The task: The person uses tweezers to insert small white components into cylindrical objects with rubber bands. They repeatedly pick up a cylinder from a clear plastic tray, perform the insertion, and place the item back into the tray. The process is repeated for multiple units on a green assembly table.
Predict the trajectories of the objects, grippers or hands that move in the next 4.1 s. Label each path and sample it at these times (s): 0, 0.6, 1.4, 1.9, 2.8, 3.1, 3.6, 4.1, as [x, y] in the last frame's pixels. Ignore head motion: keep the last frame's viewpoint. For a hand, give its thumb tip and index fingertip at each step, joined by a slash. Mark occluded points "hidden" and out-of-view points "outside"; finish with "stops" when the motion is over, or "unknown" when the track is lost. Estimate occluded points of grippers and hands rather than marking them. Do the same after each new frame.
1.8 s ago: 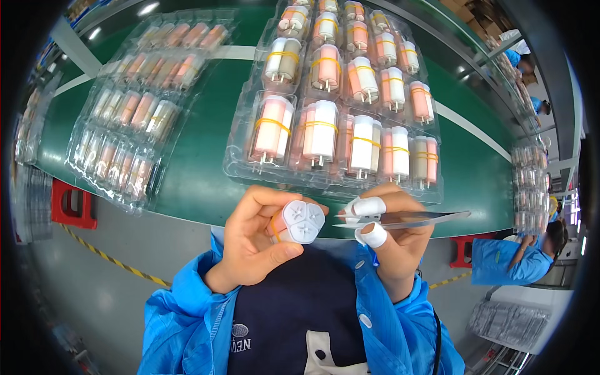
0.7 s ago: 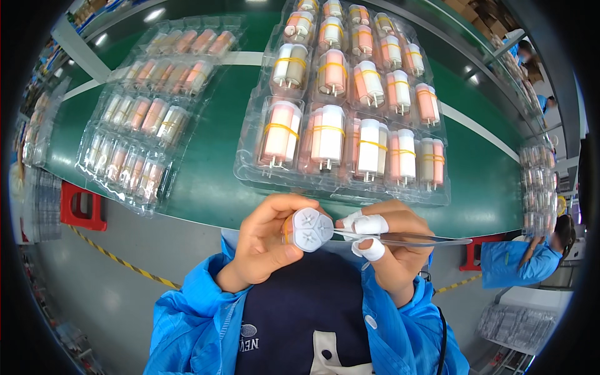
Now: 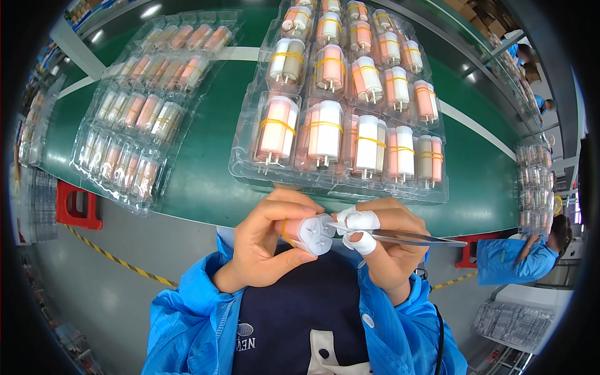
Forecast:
banded pink, white and grey tube bundle: [305, 232] [306, 230] [348, 239] [408, 17] [382, 24] [387, 30] [397, 30] [412, 31]
metal tweezers: [396, 235] [398, 229] [477, 227] [451, 209] [444, 210] [449, 214] [454, 212] [447, 230]
left hand: [315, 258]/[310, 213] [319, 258]/[308, 205] [334, 256]/[330, 194] [414, 30]/[398, 12] [396, 17]/[383, 15] [385, 23]/[385, 16] [420, 56]/[412, 35] [97, 125]/[85, 121]
right hand: [345, 237]/[353, 218] [350, 235]/[356, 213] [461, 213]/[464, 202] [442, 197]/[443, 194] [429, 203]/[434, 196] [435, 203]/[438, 198] [441, 200]/[445, 196] [437, 216]/[432, 212]

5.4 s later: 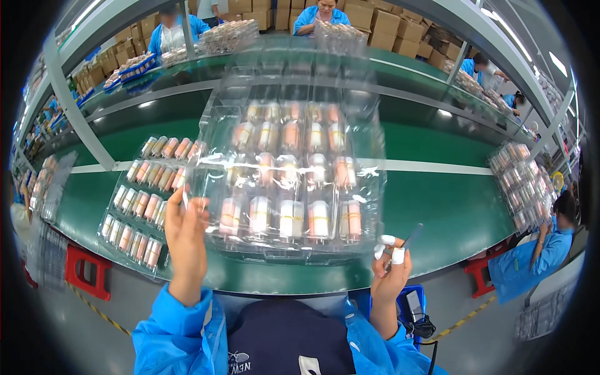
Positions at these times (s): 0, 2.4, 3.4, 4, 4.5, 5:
metal tweezers: [403, 247] [328, 267] [326, 272] [320, 288] [297, 306] [297, 299]
banded pink, white and grey tube bundle: [139, 246] [139, 246] [141, 241] [237, 294] [255, 300] [255, 296]
left hand: [192, 205]/[187, 185] [181, 278]/[178, 265] [145, 245]/[135, 236] [242, 307]/[237, 280] [263, 312]/[254, 289] [264, 309]/[255, 285]
right hand: [400, 250]/[388, 240] [304, 273]/[306, 266] [312, 274]/[315, 268] [303, 294]/[310, 279] [270, 311]/[275, 298] [271, 302]/[275, 292]

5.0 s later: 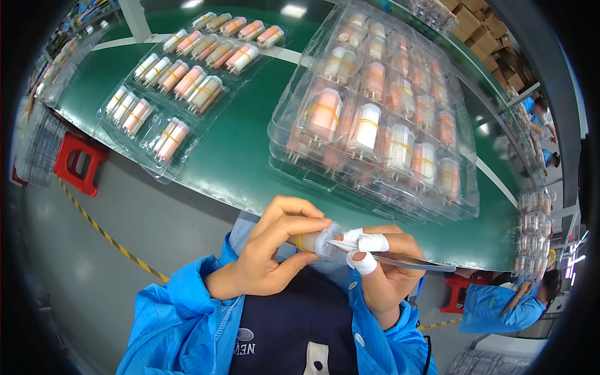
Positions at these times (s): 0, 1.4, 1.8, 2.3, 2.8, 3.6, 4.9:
metal tweezers: [393, 258] [396, 250] [395, 253] [394, 254] [395, 251] [395, 253] [398, 244]
right hand: [350, 255]/[363, 241] [356, 248]/[367, 234] [354, 251]/[364, 234] [353, 249]/[361, 236] [353, 248]/[362, 234] [349, 247]/[358, 235] [350, 240]/[357, 227]

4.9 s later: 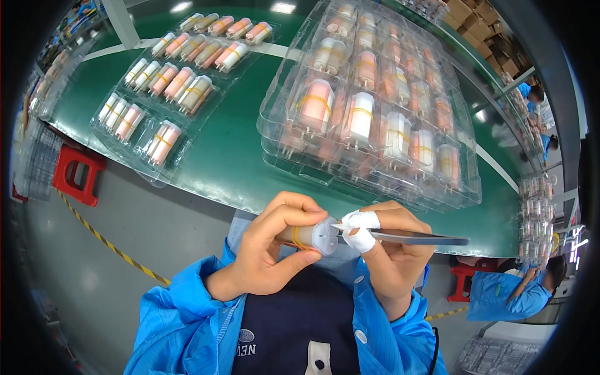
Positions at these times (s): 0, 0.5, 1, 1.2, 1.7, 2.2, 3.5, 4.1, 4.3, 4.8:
metal tweezers: [399, 235] [410, 249] [404, 249] [405, 254] [402, 254] [401, 252] [395, 246] [399, 233] stops
banded pink, white and grey tube bundle: [310, 234] [309, 231] [315, 234] [316, 238] [320, 244] [317, 239] [316, 231] [317, 234] stops
right hand: [350, 234]/[356, 220] [365, 253]/[373, 237] [365, 256]/[376, 235] [366, 259]/[379, 238] [363, 256]/[376, 235] [360, 251]/[373, 233] [346, 241]/[352, 230] [358, 235]/[365, 219] [356, 237]/[364, 220] [356, 236]/[363, 223]

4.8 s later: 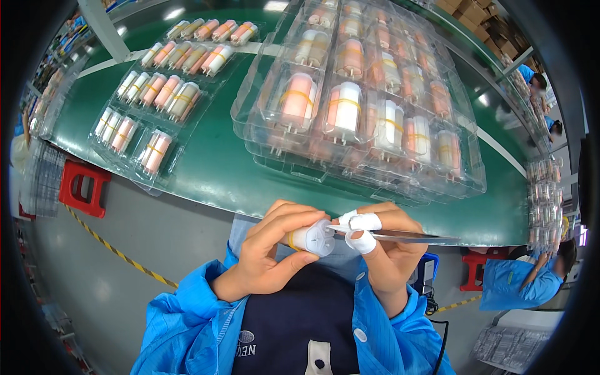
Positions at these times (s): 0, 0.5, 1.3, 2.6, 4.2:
metal tweezers: [393, 234] [394, 234] [391, 249] [382, 241] [383, 237]
left hand: [318, 258]/[320, 215] [320, 257]/[321, 217] [320, 254]/[313, 219] [316, 237]/[307, 220] [317, 241]/[306, 216]
right hand: [349, 235]/[355, 221] [344, 235]/[344, 224] [343, 250]/[352, 230] [337, 242]/[343, 225] [340, 237]/[347, 222]

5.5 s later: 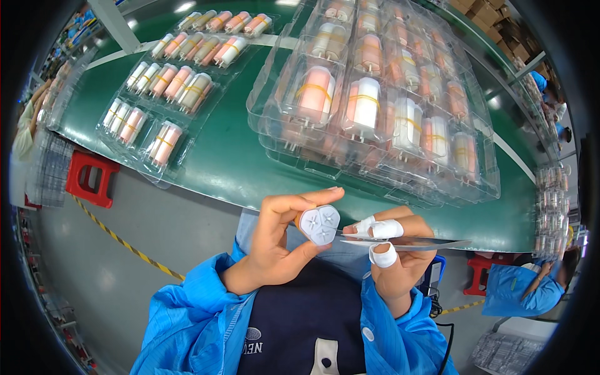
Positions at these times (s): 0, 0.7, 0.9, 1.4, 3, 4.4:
left hand: [329, 243]/[312, 206] [329, 246]/[314, 207] [331, 249]/[318, 214] [329, 253]/[324, 215] [319, 251]/[312, 199] [321, 258]/[328, 208]
right hand: [370, 248]/[378, 225] [368, 250]/[377, 226] [364, 244]/[374, 223] [355, 238]/[364, 222] [376, 234]/[386, 214] [369, 244]/[377, 223]

